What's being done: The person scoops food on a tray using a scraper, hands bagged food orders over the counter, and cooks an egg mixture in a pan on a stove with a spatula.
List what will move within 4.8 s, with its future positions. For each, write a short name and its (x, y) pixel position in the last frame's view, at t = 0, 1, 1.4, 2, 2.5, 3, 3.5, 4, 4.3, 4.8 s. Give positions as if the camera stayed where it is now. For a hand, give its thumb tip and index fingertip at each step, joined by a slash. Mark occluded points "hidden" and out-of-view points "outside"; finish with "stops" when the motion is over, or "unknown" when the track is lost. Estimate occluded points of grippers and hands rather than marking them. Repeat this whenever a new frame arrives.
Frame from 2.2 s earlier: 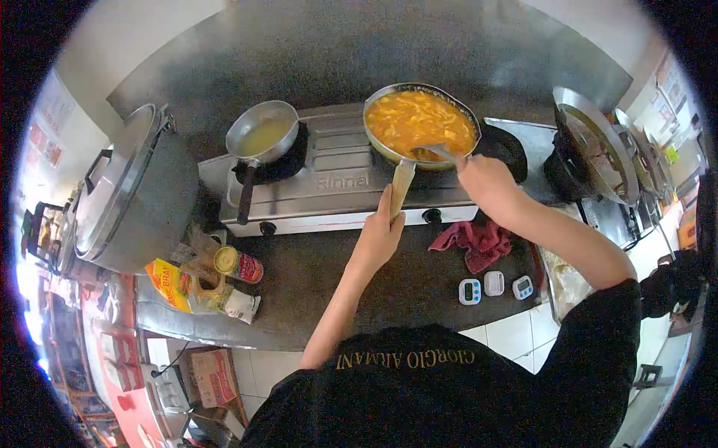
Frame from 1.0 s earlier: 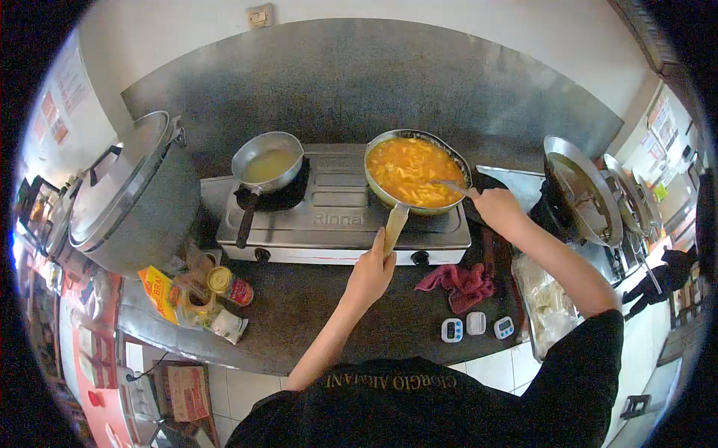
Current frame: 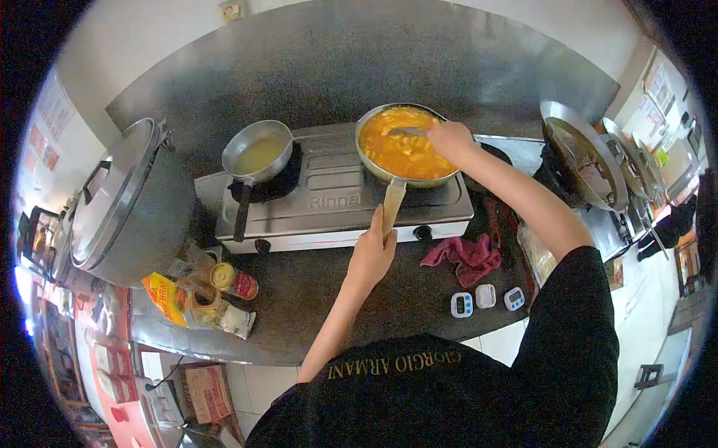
grey slotted spatula: (420, 132) (420, 159) (417, 133) (456, 160) (407, 149) (433, 141) (432, 169) (418, 136) (441, 136) (430, 136)
right hand: (438, 137)/(440, 139) (439, 162)/(442, 164) (432, 136)/(435, 138) (479, 167)/(473, 162) (423, 158)/(426, 158) (449, 150)/(453, 152) (453, 178)/(457, 180) (430, 145)/(438, 149) (465, 134)/(469, 135) (460, 131)/(462, 132)

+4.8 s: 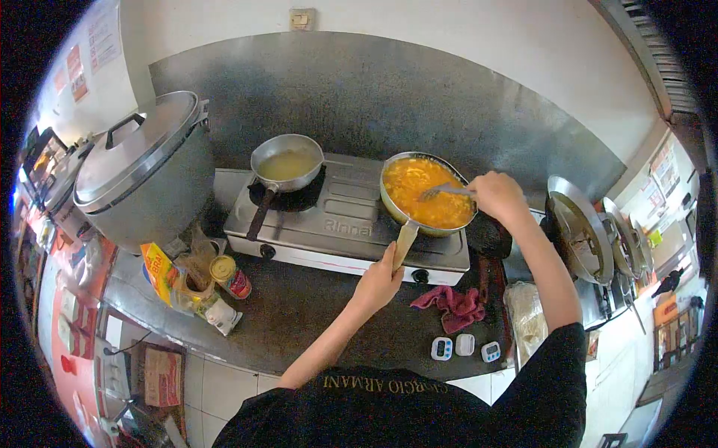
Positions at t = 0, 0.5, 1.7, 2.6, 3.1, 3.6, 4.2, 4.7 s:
grey slotted spatula: (452, 190) (463, 172) (452, 193) (460, 169) (438, 168) (438, 161) (442, 160) (470, 195)
right hand: (479, 192)/(479, 193) (477, 159)/(480, 161) (480, 198)/(478, 195) (479, 179)/(480, 181) (460, 174)/(457, 169) (479, 166)/(467, 159) (457, 169)/(457, 168) (475, 178)/(477, 173)

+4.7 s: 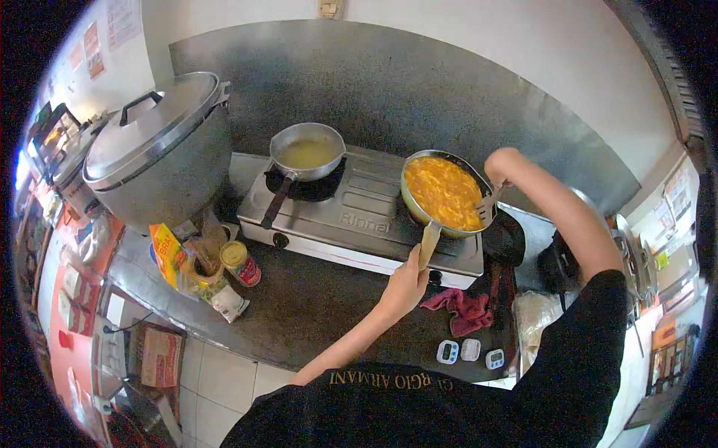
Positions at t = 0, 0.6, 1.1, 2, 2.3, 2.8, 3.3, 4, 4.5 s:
grey slotted spatula: (491, 200) (471, 190) (451, 201) (484, 200) (477, 207) (461, 219) (479, 180) (464, 182) (501, 208)
right hand: (498, 184)/(500, 179) (497, 174)/(501, 178) (476, 192)/(480, 188) (498, 207)/(501, 209) (491, 215)/(493, 215) (491, 233)/(490, 224) (510, 197)/(508, 190) (487, 189)/(479, 185) (539, 209)/(523, 204)

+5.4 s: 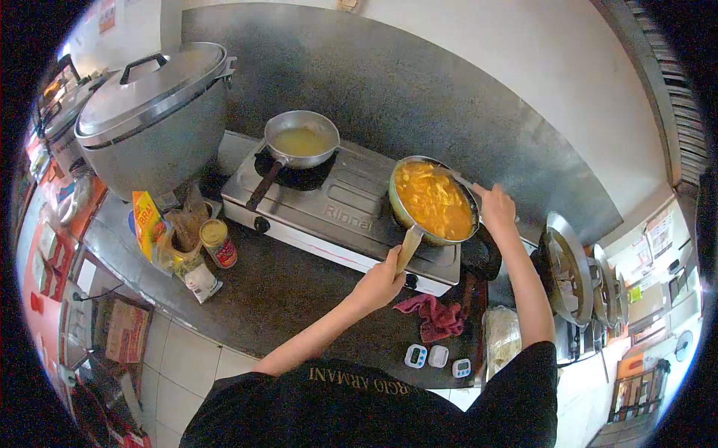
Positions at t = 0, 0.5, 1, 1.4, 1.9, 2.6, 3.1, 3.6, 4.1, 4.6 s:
grey slotted spatula: (464, 183) (463, 209) (441, 222) (461, 210) (471, 212) (444, 224) (467, 207) (461, 179) (446, 195) (468, 195)
right hand: (489, 195)/(477, 182) (485, 228)/(483, 216) (468, 241)/(464, 235) (486, 228)/(482, 221) (486, 225)/(484, 222) (472, 243)/(470, 235) (492, 226)/(489, 219) (483, 195)/(481, 190) (476, 206)/(465, 194) (487, 208)/(484, 203)

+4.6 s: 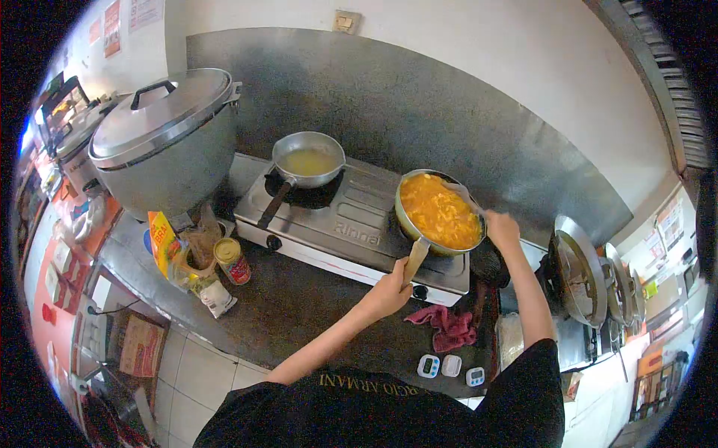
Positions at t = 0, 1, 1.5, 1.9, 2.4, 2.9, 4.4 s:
grey slotted spatula: (472, 204) (454, 221) (484, 207) (482, 240) (467, 228) (465, 225) (444, 211)
right hand: (491, 215)/(489, 211) (484, 236)/(481, 231) (502, 217)/(504, 219) (500, 248)/(502, 246) (491, 244)/(490, 238) (488, 242)/(486, 233) (463, 216)/(462, 211)

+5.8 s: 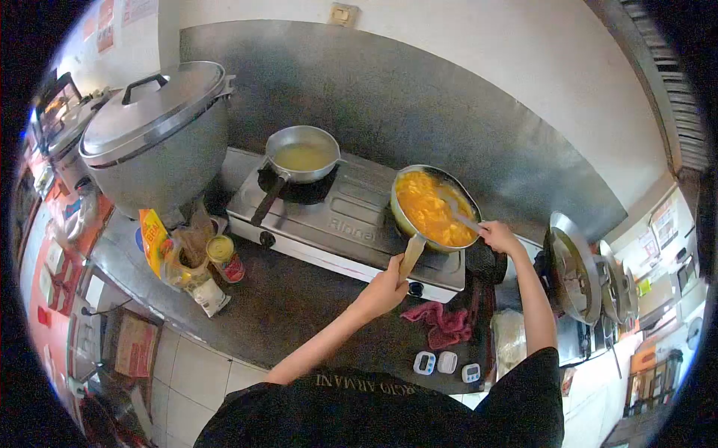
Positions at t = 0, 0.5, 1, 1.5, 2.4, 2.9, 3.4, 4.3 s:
grey slotted spatula: (462, 218) (441, 222) (474, 204) (482, 235) (444, 222) (480, 200) (468, 223) (458, 208)
right hand: (481, 226)/(478, 224) (470, 238)/(472, 239) (492, 220)/(492, 225) (495, 241)/(497, 242) (471, 240)/(473, 242) (497, 217)/(497, 215) (480, 233)/(481, 230) (487, 225)/(486, 225)

